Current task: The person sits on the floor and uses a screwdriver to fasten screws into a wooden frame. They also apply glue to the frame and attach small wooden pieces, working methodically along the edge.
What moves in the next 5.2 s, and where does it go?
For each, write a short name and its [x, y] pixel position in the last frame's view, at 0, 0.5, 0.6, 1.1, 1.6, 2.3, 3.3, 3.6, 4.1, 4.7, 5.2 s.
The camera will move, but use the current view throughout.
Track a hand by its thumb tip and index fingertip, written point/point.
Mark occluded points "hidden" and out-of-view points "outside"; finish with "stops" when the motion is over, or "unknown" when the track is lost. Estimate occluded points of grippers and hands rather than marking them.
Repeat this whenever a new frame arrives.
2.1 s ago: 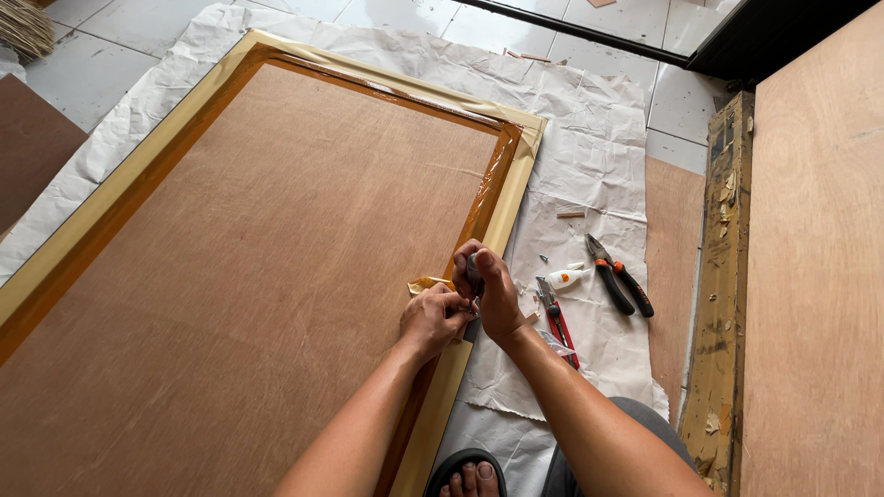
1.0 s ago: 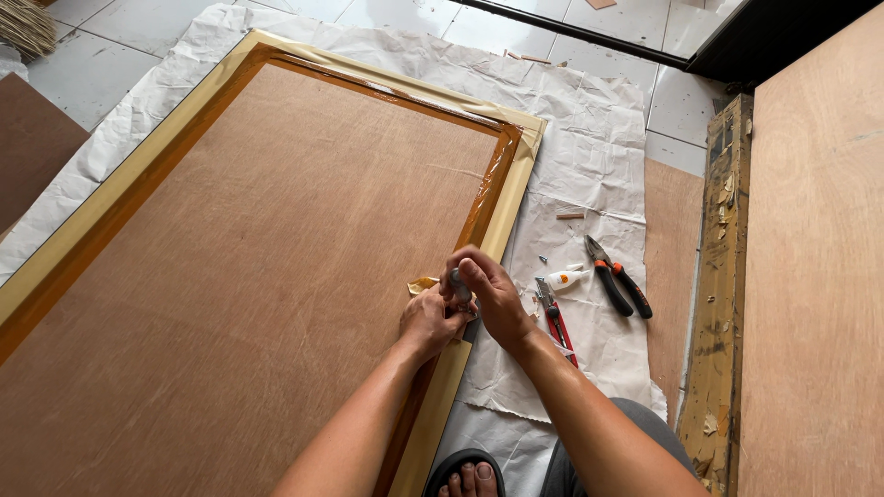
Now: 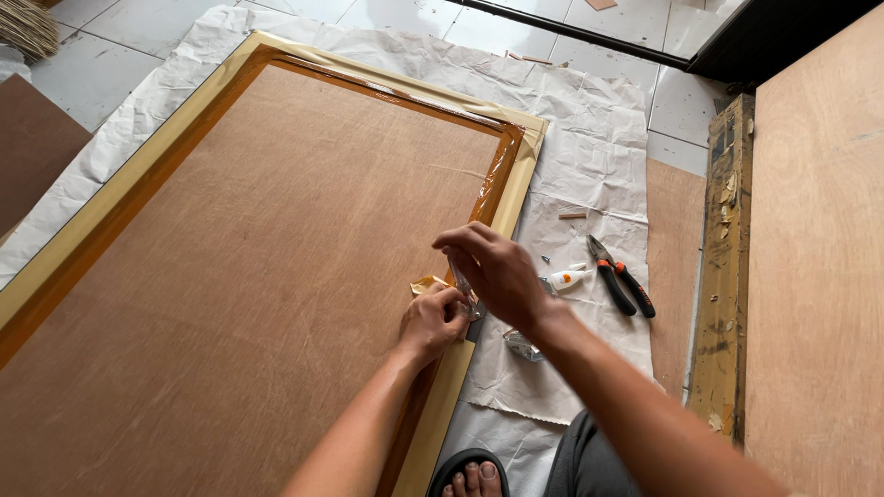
crumpled scrap of yellow-brown tape: [425, 284] [425, 284] [439, 290] [525, 214] stops
left hand: [465, 316]/[465, 307] [456, 322]/[451, 312] [442, 309]/[434, 275] [480, 243]/[460, 190] [468, 348]/[468, 319] [469, 349]/[467, 315] stops
right hand: [450, 248]/[436, 243] [464, 284]/[478, 297] [466, 276]/[483, 286] [481, 278]/[481, 295] [467, 297]/[475, 307] [456, 286]/[470, 282] [445, 286]/[451, 295] [481, 294]/[488, 307] [470, 310]/[469, 317] [464, 306]/[471, 316] [460, 301]/[474, 311]

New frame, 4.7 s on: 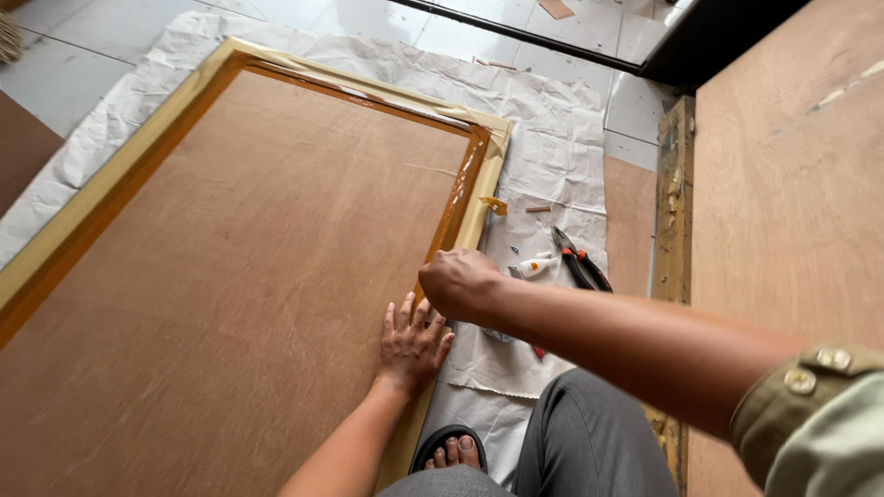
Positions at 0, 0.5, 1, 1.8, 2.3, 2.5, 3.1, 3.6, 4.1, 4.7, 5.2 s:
left hand: [453, 335]/[448, 307] [454, 333]/[447, 306] [455, 333]/[449, 303] [456, 342]/[451, 307] [465, 344]/[453, 302] [453, 332]/[446, 304] [466, 343]/[453, 304] [452, 339]/[444, 303] [453, 283]/[447, 241] [436, 291]/[417, 292] [458, 295]/[453, 297]
right hand: [443, 290]/[449, 300] [439, 287]/[452, 295] [442, 286]/[449, 295] [434, 284]/[436, 289] [438, 272]/[442, 283] [437, 273]/[446, 284] [426, 276]/[436, 279] [445, 277]/[447, 287] [439, 286]/[449, 290] [454, 289]/[451, 294] [463, 278]/[468, 284]

